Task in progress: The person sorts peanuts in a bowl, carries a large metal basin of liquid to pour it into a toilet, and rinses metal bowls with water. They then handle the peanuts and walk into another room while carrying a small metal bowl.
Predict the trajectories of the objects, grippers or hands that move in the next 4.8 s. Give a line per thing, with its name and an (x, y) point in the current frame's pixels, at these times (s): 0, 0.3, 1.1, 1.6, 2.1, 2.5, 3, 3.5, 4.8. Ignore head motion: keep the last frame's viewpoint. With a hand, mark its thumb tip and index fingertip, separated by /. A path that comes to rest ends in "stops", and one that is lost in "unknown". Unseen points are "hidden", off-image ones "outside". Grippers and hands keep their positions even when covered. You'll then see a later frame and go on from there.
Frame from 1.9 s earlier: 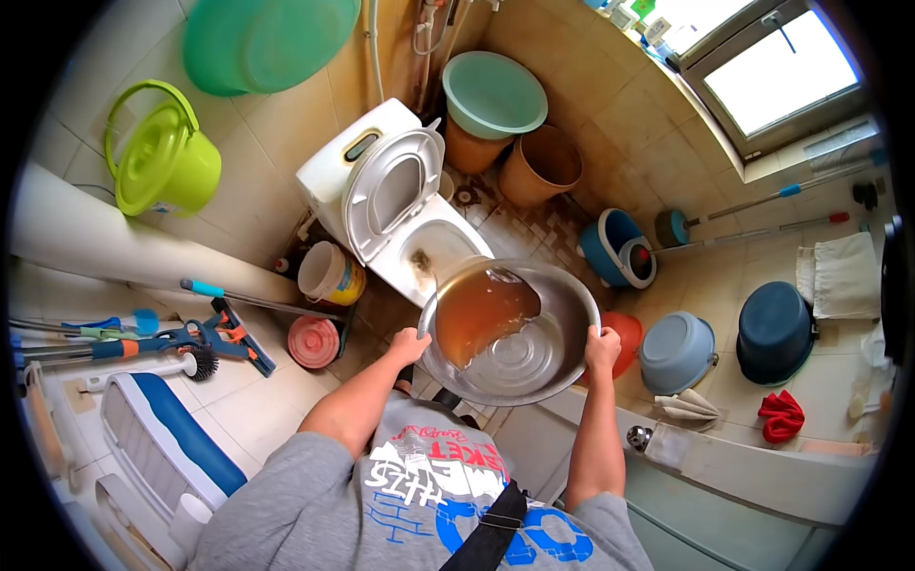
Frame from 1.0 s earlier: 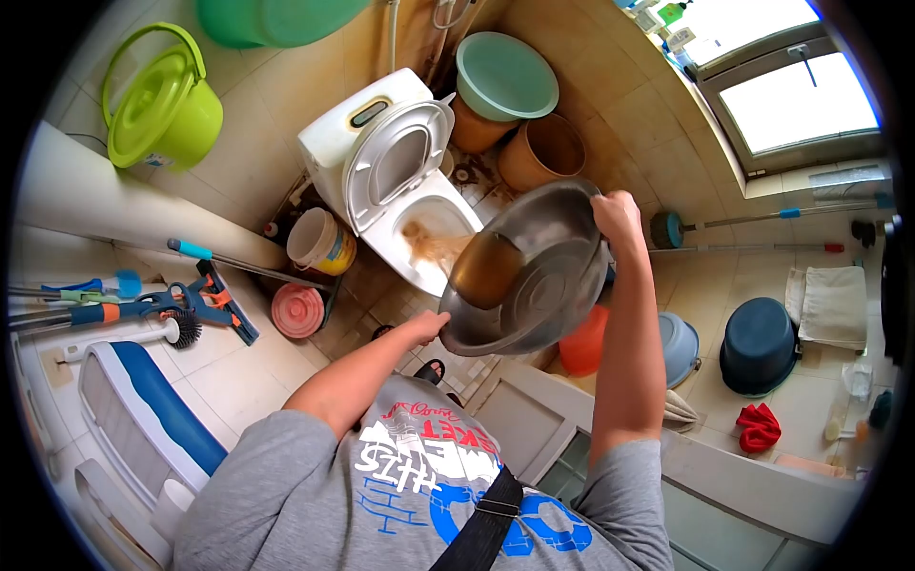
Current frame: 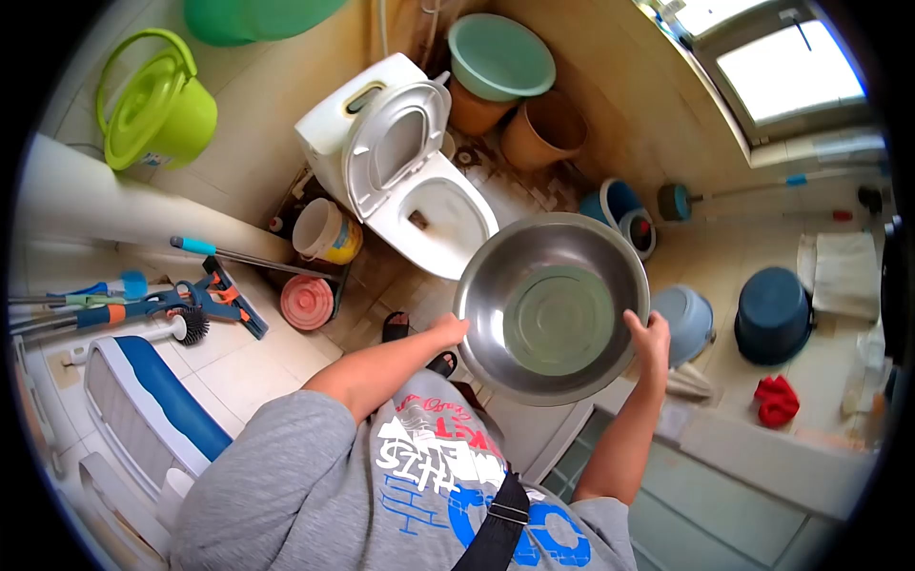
large metal basin: (552, 308) (533, 364) (482, 438) (433, 474) (365, 500) (276, 492) (179, 532) (151, 537) (52, 424)
left hand: (465, 320)/(454, 324) (458, 318)/(436, 322) (328, 496)/(328, 501) (289, 466)/(291, 468) (274, 491)/(275, 491) (237, 513)/(244, 512) (192, 553)/(195, 548) (173, 557)/(174, 554) (62, 445)/(61, 443)
right hand: (628, 312)/(639, 318) (597, 401)/(596, 404) (553, 473)/(550, 471) (489, 517)/(489, 516) (413, 534)/(415, 533) (320, 515)/(323, 511) (188, 527)/(189, 521) (142, 523)/(145, 521) (54, 423)/(58, 424)

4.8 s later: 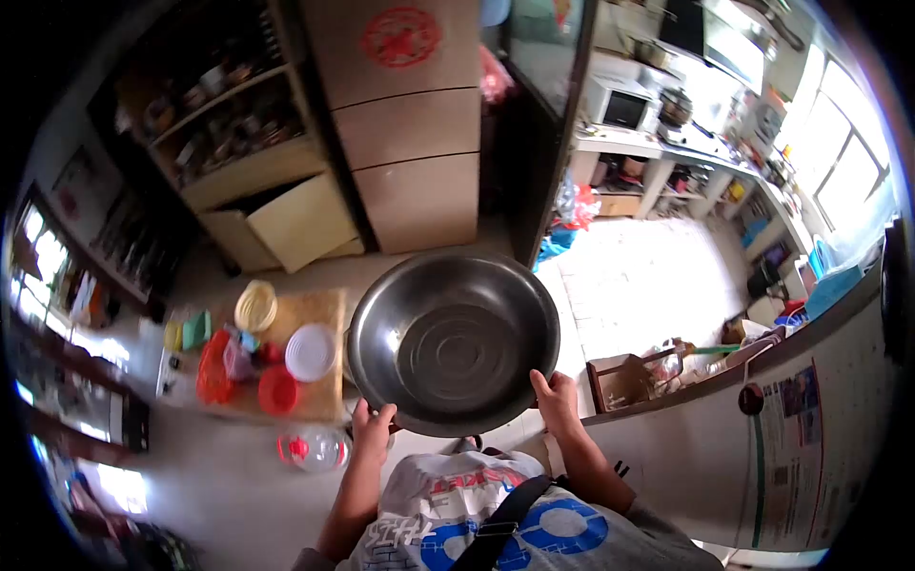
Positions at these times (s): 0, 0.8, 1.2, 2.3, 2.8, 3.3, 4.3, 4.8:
large metal basin: (453, 343) (651, 199) (687, 176) (758, 181) (773, 185) (798, 211) (813, 233) (815, 230)
small metal bowl: hidden hidden hidden (822, 258) (822, 258) (822, 259) (826, 254) (833, 236)
left hand: (391, 403)/(386, 395) (605, 184)/(603, 180) (654, 161)/(650, 162) (740, 168)/(738, 170) (754, 174)/(754, 174) (785, 194)/(785, 193) (803, 215)/(804, 215) (805, 214)/(805, 216)
right hand: (534, 371)/(532, 383) (674, 242)/(667, 247) (707, 207)/(703, 213) (768, 199)/(766, 202) (784, 198)/(781, 202) (822, 255)/(824, 261) (828, 253)/(826, 251) (835, 233)/(832, 231)

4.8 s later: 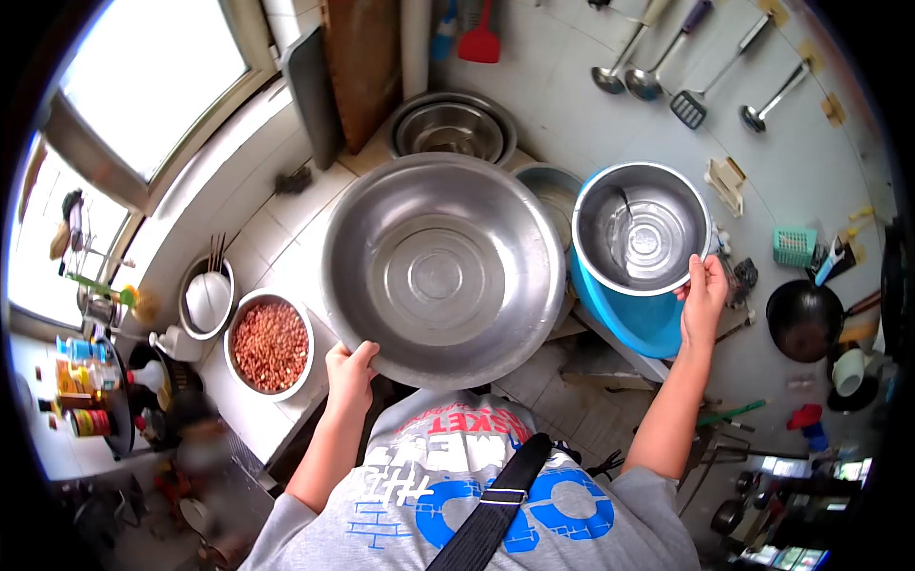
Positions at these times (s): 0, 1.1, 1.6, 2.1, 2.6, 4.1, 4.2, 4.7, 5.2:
large metal basin: (443, 271) (436, 283) (440, 270) (425, 266) (411, 250) (668, 491) (686, 493) (696, 496) (727, 462)
small metal bowl: (640, 228) (571, 188) (677, 243) (653, 265) (646, 271) stops
left hand: (373, 345)/(373, 340) (375, 361)/(375, 353) (372, 355)/(374, 348) (353, 341)/(354, 335) (338, 335)/(343, 328) (619, 457)/(619, 449) (651, 469)/(650, 461) (678, 468)/(678, 462) (689, 423)/(683, 422)
right hand: (696, 254)/(693, 273) (638, 212)/(639, 233) (686, 268)/(690, 279) (685, 281)/(680, 293) (684, 291)/(686, 304) (677, 542)/(665, 545) (685, 543)/(676, 542) (681, 550)/(674, 549) (737, 520)/(726, 535)

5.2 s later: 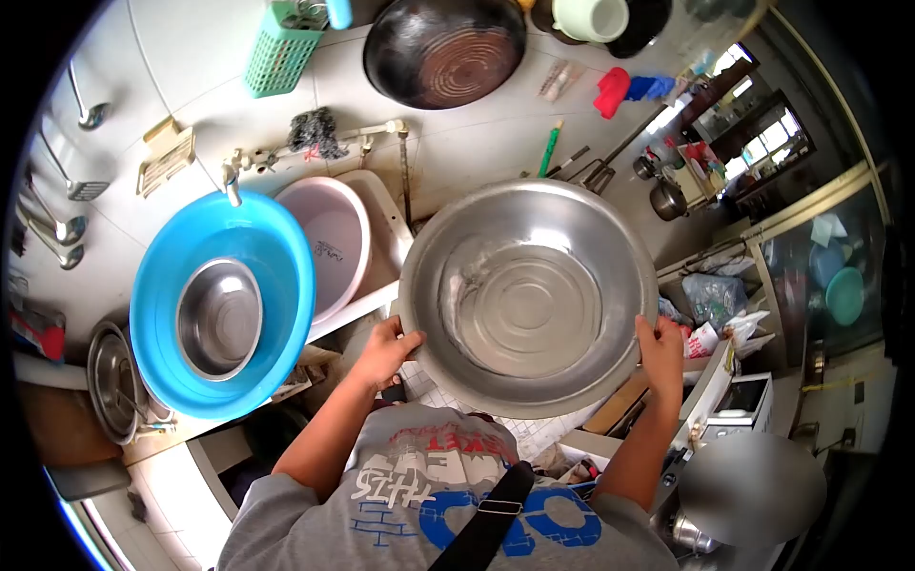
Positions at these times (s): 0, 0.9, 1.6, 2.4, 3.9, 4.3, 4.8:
large metal basin: (528, 298) (445, 243) (389, 227) (476, 286) (189, 516) (168, 510) (164, 506)
left hand: (420, 335)/(421, 333) (379, 327)/(385, 326) (375, 328)/(388, 323) (393, 352)/(402, 348) outside (205, 560)/(206, 560) (201, 553)/(204, 554)
right hand: (639, 318)/(648, 341) (510, 159)/(509, 174) (335, 134)/(368, 147) (590, 238)/(615, 266) (289, 535)/(299, 527) (287, 540)/(297, 531) (297, 538)/(305, 527)

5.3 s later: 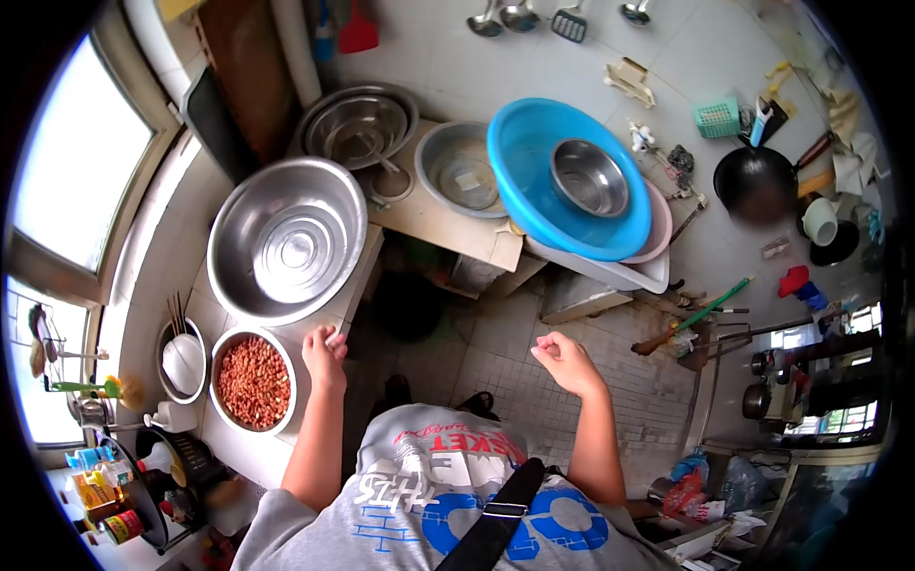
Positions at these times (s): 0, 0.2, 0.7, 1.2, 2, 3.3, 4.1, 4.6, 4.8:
small metal bowl: (589, 177) (589, 177) (587, 178) (609, 174) (573, 165) (575, 177) (580, 172) (568, 153) (564, 130)
left hand: (320, 327)/(321, 327) (364, 334)/(365, 335) (330, 380)/(335, 382) (288, 236)/(291, 242) (305, 240)/(309, 237) (328, 223)/(331, 220) (340, 214)/(341, 210) (336, 228)/(328, 216) (327, 235)/(314, 212)
right hand: (535, 349)/(542, 347) (589, 292)/(588, 292) (608, 201)/(610, 211) (640, 182)/(648, 186) (603, 187)/(602, 198) (601, 198)/(613, 211) (601, 188)/(604, 193) (598, 180)/(602, 184) (605, 145)/(607, 148)

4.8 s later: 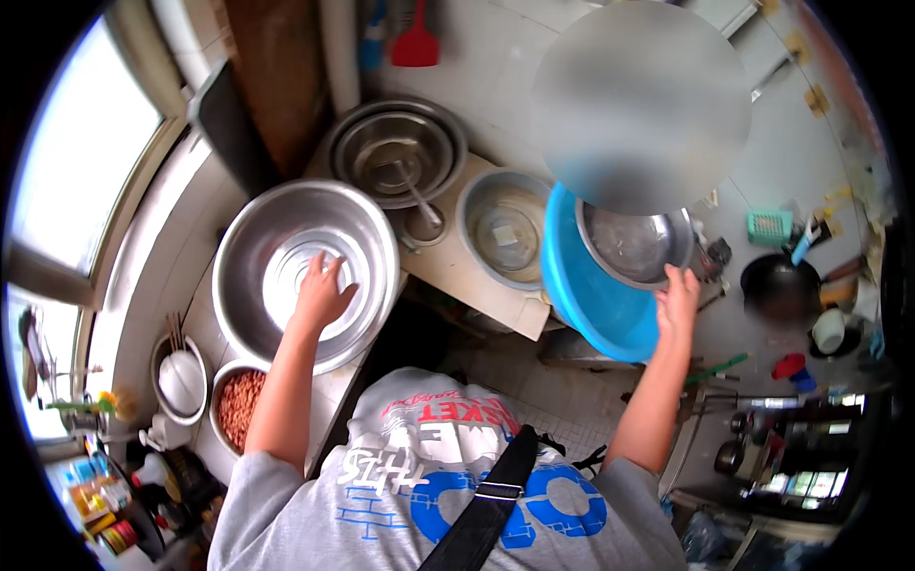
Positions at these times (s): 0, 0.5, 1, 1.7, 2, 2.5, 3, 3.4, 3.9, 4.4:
small metal bowl: (633, 236) (414, 239) (333, 255) (308, 238) (273, 248) (224, 229) (221, 240) (215, 248) (279, 239) (616, 210)
left hand: (353, 289)/(340, 258) (323, 269)/(327, 248) (319, 278)/(323, 267) (274, 258)/(286, 254) (242, 276)/(234, 255) (193, 266)/(173, 232) (189, 275)/(178, 236) (203, 305)/(169, 279) (262, 285)/(264, 278) (328, 270)/(336, 272)
right hand: (668, 262)/(669, 265) (475, 246)/(473, 247) (377, 246)/(395, 260) (354, 250)/(354, 255) (343, 261)/(336, 270) (297, 264)/(300, 270) (277, 232)/(278, 238) (298, 269)/(298, 248) (331, 229)/(339, 237) (648, 253)/(639, 261)

